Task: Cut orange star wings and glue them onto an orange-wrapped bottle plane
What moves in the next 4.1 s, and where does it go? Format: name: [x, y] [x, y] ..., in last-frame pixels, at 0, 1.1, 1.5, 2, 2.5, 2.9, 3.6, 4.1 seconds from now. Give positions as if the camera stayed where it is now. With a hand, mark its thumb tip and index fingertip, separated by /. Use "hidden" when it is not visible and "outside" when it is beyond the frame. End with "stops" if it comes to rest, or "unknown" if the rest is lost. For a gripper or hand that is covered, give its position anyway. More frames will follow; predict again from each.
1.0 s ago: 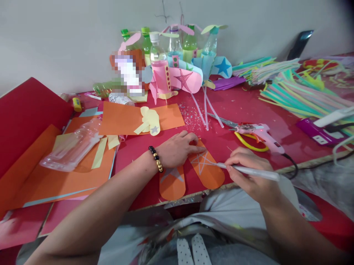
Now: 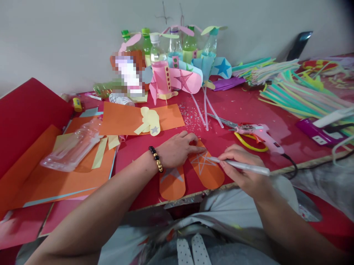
white marker pen: [240, 165] [252, 169] [253, 170] [251, 170] [252, 169] [251, 169] [235, 179] [235, 183]
right hand: [223, 162]/[221, 163] [231, 164]/[230, 170] [232, 165]/[231, 171] [231, 165]/[230, 171] [232, 166]/[231, 171] [231, 165]/[232, 170] [218, 176]/[216, 177] [218, 181]/[216, 184]

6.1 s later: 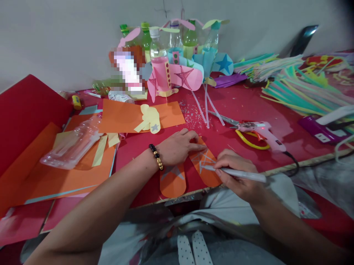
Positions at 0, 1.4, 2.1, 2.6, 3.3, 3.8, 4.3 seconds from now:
white marker pen: [236, 173] [237, 171] [238, 174] [236, 176] [236, 176] [239, 172] [230, 167]
right hand: [219, 169]/[216, 170] [221, 169]/[220, 170] [221, 172]/[220, 172] [218, 175]/[216, 174] [219, 176]/[216, 175] [222, 170]/[220, 169] [217, 166]/[214, 163]

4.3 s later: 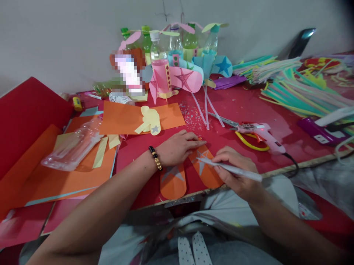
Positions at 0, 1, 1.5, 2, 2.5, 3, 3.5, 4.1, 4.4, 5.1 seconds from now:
white marker pen: [230, 169] [223, 173] [227, 171] [236, 163] [237, 162] [237, 164] [236, 166] [225, 158] [224, 158] [229, 163]
right hand: [217, 168]/[214, 164] [212, 171]/[209, 169] [216, 168]/[214, 166] [222, 158]/[222, 157] [223, 158]/[222, 158] [224, 160]/[222, 160] [223, 162]/[221, 161] [214, 157]/[212, 155] [212, 156]/[210, 154] [218, 160]/[216, 161]

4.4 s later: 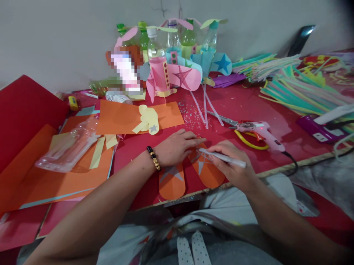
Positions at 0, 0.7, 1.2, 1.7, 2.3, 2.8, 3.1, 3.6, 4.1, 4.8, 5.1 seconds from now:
white marker pen: [223, 158] [229, 162] [224, 157] [222, 158] [226, 165] [225, 159] [223, 160] [225, 161] stops
right hand: [211, 155]/[209, 153] [217, 159]/[215, 160] [212, 155]/[210, 153] [212, 156]/[209, 154] [215, 162]/[212, 163] [214, 157]/[212, 155] [214, 158]/[211, 156] [215, 159]/[212, 158] stops

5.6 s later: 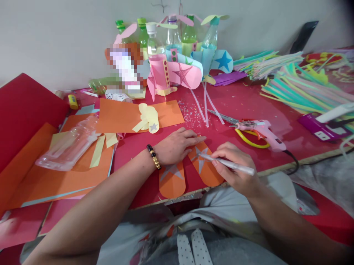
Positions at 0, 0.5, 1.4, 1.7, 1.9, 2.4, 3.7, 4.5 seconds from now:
white marker pen: [227, 163] [225, 167] [234, 162] [231, 165] [235, 162] [233, 164] [224, 172] [223, 172]
right hand: [216, 160]/[213, 160] [214, 167]/[211, 165] [222, 157]/[220, 157] [219, 161]/[217, 160] [222, 157]/[221, 157] [221, 160]/[220, 160] [214, 170]/[211, 168] [212, 170]/[209, 168]

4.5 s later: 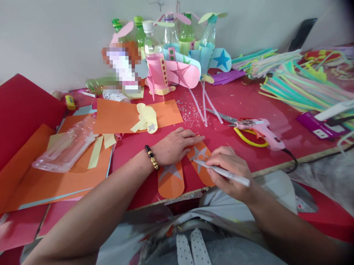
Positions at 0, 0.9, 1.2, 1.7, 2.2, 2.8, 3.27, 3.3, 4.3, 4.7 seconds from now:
white marker pen: [221, 172] [231, 168] [228, 168] [233, 157] [244, 148] [246, 152] [240, 150] [239, 150] [238, 159] [236, 159]
orange paper wing with star: [204, 161] [205, 162] [205, 162] [204, 162] [207, 164] [208, 163] [209, 166] [210, 166] [214, 174] [214, 174]
orange paper wing with star: [171, 177] [171, 177] [171, 177] [171, 177] [169, 159] [166, 182] stops
left hand: [191, 147]/[206, 139] [191, 148]/[206, 139] [190, 147]/[205, 140] [190, 149]/[206, 135] [202, 179]/[211, 170] [205, 194]/[209, 186] [199, 194]/[203, 181] stops
right hand: [211, 170]/[208, 167] [218, 163]/[216, 163] [216, 163]/[214, 163] [224, 156]/[220, 153] [237, 145]/[234, 142] [235, 149]/[234, 148] [230, 152]/[229, 154] [230, 152]/[229, 154] [227, 161]/[228, 163] [227, 161]/[227, 163]

